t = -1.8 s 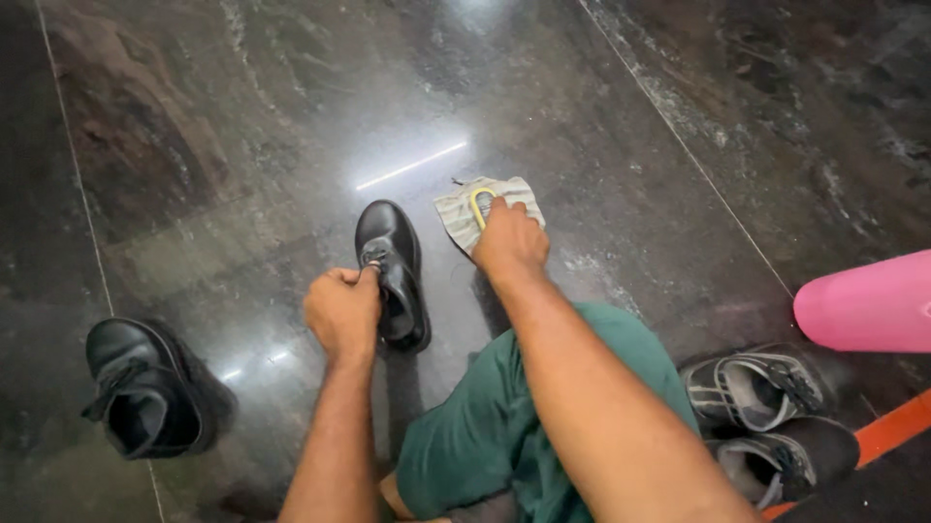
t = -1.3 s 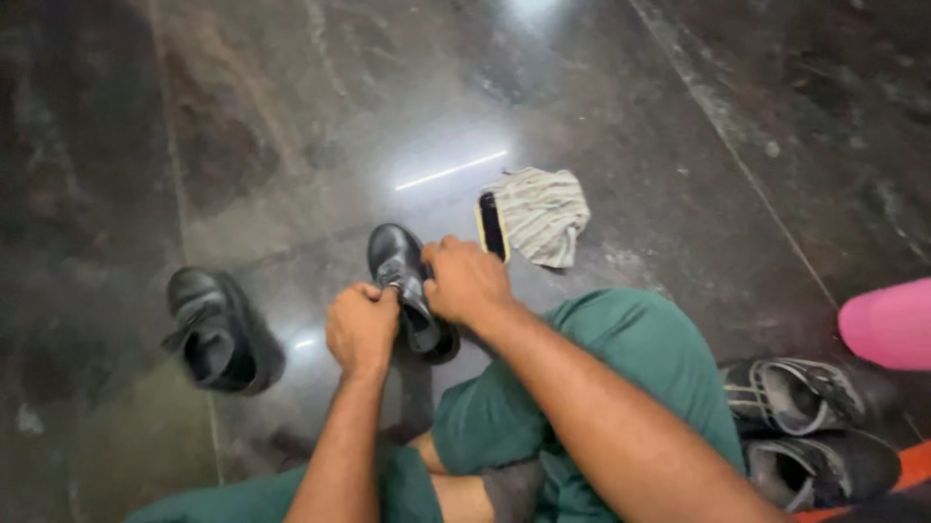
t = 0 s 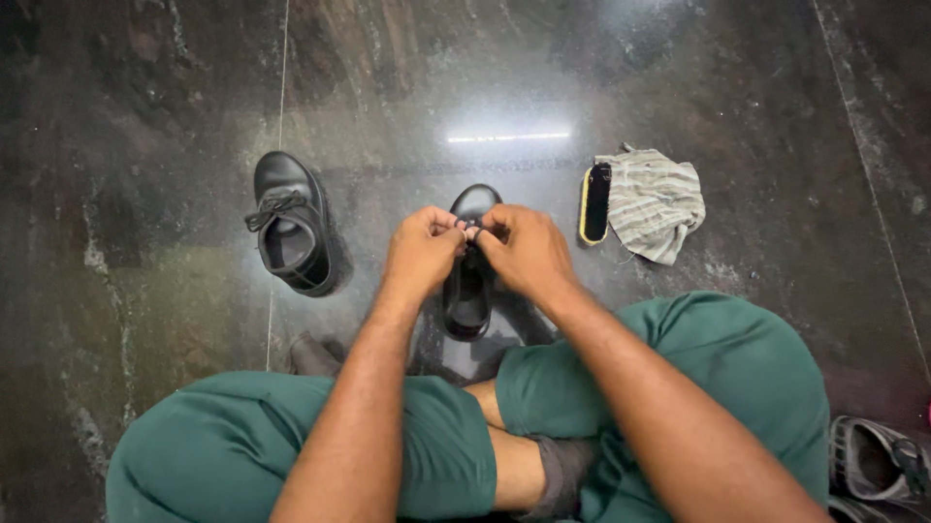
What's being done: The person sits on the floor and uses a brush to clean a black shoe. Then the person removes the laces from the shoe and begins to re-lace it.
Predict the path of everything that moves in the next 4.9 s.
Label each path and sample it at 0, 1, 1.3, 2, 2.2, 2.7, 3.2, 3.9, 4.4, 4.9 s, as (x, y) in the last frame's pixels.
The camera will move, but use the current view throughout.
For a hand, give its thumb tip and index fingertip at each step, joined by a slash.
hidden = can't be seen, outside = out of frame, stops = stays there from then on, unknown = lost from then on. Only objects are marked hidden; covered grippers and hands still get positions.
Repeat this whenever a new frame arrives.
black shoelace: (470, 230) (480, 226) (482, 227) (478, 233) (481, 227) (478, 229) (486, 234) (501, 228) (481, 230) (473, 234)
left hand: (462, 228)/(459, 228) (467, 229)/(460, 224) (465, 233)/(462, 231) (458, 225)/(454, 228) (462, 225)/(458, 226) (472, 246)/(465, 225) (474, 250)/(460, 225) (463, 255)/(461, 230) (465, 248)/(456, 231) (428, 244)/(427, 226)
right hand: (476, 231)/(485, 228) (488, 236)/(492, 232) (496, 228)/(491, 232) (506, 221)/(505, 228) (504, 232)/(493, 202) (493, 225)/(497, 225) (522, 206)/(520, 210) (569, 170)/(562, 162) (486, 250)/(481, 223) (480, 256)/(479, 231)

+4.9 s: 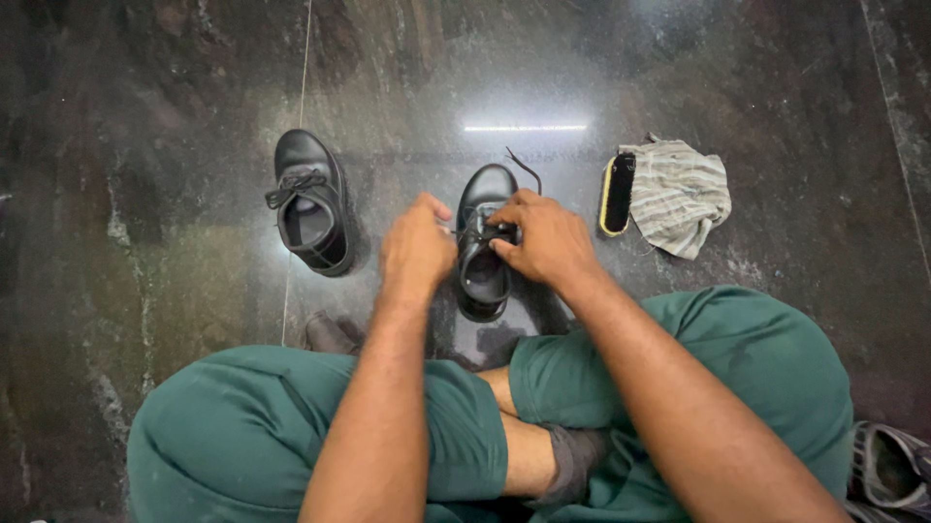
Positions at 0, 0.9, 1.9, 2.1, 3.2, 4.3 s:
left hand: (440, 232)/(440, 214) (465, 229)/(453, 200) (458, 193)/(453, 145) (468, 227)/(463, 182) (491, 222)/(488, 228) (410, 155)/(389, 136)
right hand: (493, 245)/(492, 220) (491, 234)/(493, 217) (501, 234)/(497, 225) (497, 237)/(498, 226) (509, 207)/(513, 199) (586, 145)/(589, 116)

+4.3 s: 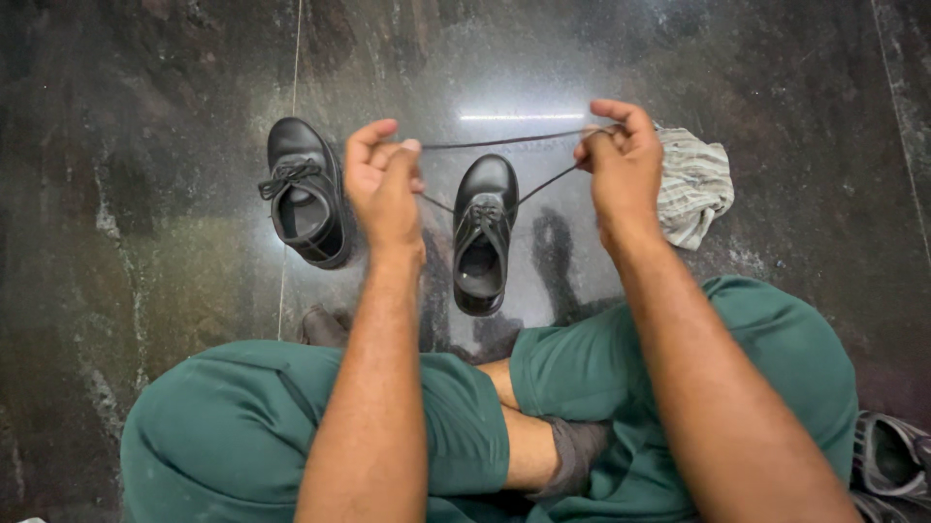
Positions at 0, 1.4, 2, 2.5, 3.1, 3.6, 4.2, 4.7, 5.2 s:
black shoelace: (487, 212) (497, 209) (490, 211) (491, 208) (498, 207) (491, 207) (496, 200) (506, 196) (499, 212)
left hand: (412, 144)/(390, 125) (495, 222)/(484, 206) (488, 222)/(486, 207) (484, 192)/(482, 185) (501, 197)/(492, 182) (485, 211)/(487, 192) (494, 172)/(491, 149) (494, 189)/(491, 192) (486, 216)/(492, 211)
right hand: (591, 136)/(595, 107) (508, 218)/(505, 206) (500, 214)/(505, 212) (502, 212)/(508, 210) (503, 214)/(503, 204) (495, 200)/(495, 196) (489, 204)/(501, 214) (539, 158)/(540, 157) (526, 183)/(523, 168)

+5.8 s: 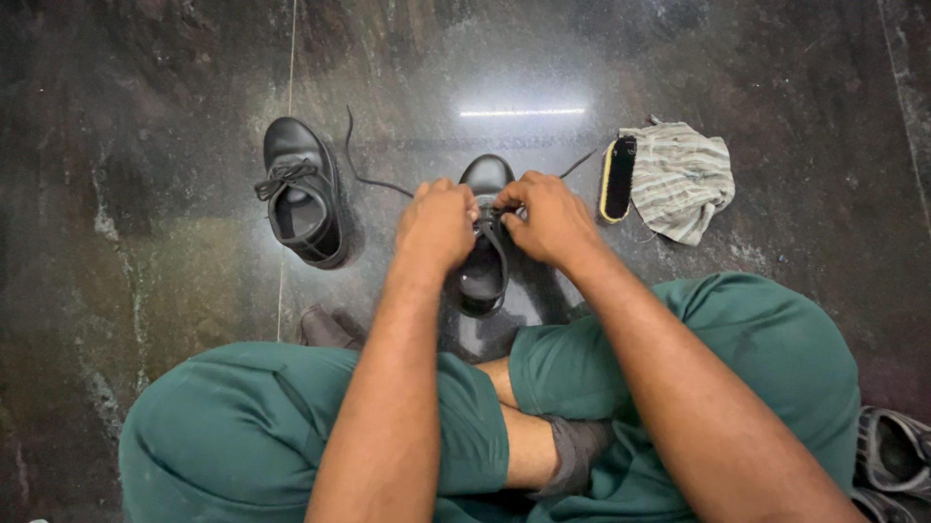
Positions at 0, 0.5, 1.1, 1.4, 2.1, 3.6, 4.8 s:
black shoelace: (487, 214) (487, 211) (494, 202) (496, 200) (503, 193) (530, 169) (497, 172)
left hand: (466, 211)/(469, 209) (472, 206)/(472, 203) (491, 189)/(485, 188) (485, 213)/(486, 200) (495, 178)/(483, 158) (477, 211)/(491, 208) (486, 186)/(484, 183)
right hand: (505, 219)/(503, 205) (505, 213)/(506, 204) (497, 205)/(504, 202) (509, 194)/(510, 195) (496, 204)/(496, 189) (575, 134)/(584, 109) (522, 157)/(518, 166)

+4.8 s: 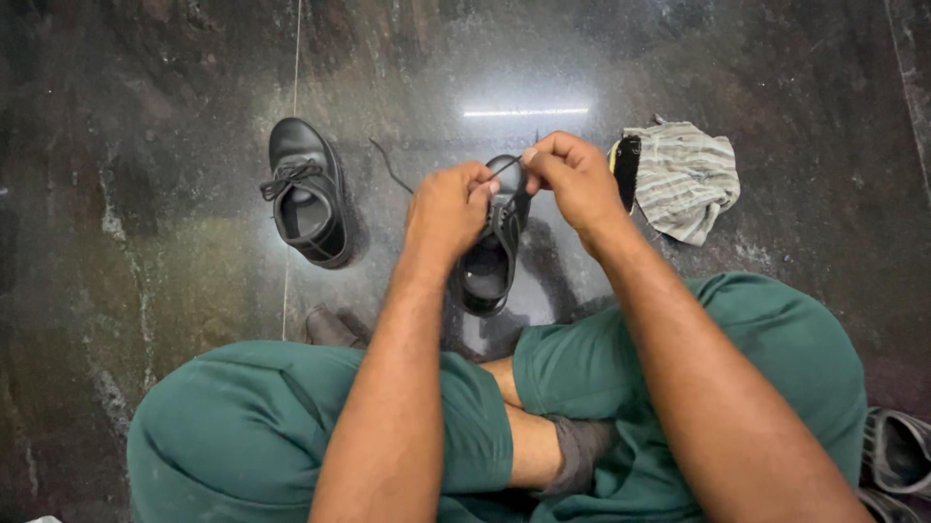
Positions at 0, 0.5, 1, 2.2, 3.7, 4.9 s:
black shoelace: (503, 170) (509, 161) (543, 149) (506, 186) (530, 183) (560, 118)
left hand: (492, 184)/(490, 181) (495, 157)/(483, 120) (498, 175)/(497, 165) (493, 213)/(490, 200) (500, 173)/(512, 158) (507, 220)/(516, 207)
right hand: (528, 155)/(524, 164) (503, 186)/(505, 184) (555, 130)/(555, 133) (504, 186)/(519, 192) (524, 147)/(509, 142) (565, 116)/(559, 125)

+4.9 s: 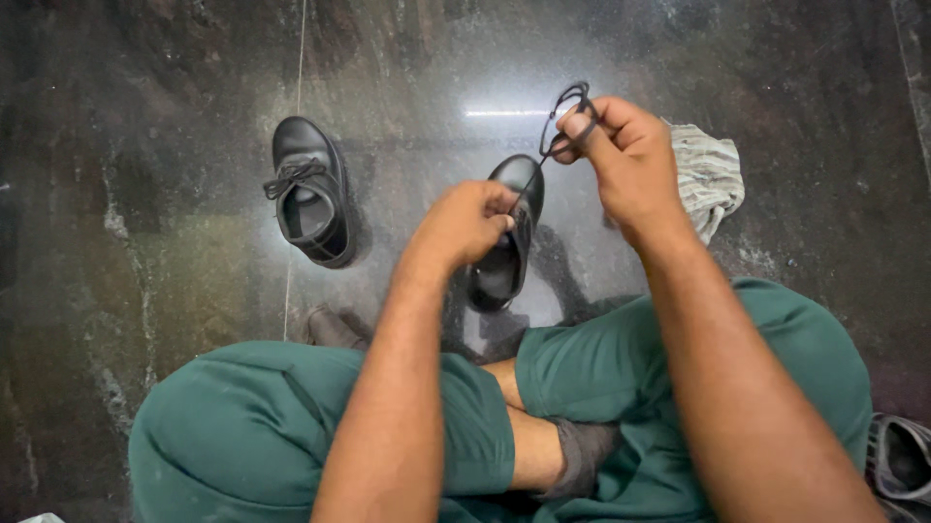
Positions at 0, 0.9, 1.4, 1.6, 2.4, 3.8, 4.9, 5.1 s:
black shoelace: (564, 121) (581, 235) (591, 199) (557, 214) (550, 210) (561, 201) (555, 170) (558, 177)
left hand: (510, 223)/(518, 210) (501, 198)/(503, 181) (504, 227)/(506, 208) (506, 221)/(505, 198) (526, 195)/(519, 191) (512, 196)/(506, 191) (482, 206)/(485, 183) (490, 198)/(492, 181)
right hand: (570, 119)/(564, 128) (576, 205)/(576, 191) (553, 236)/(565, 223) (558, 220)/(570, 209) (540, 191)/(532, 171) (600, 200)/(598, 186) (580, 178)/(582, 172) (567, 143)/(562, 146)

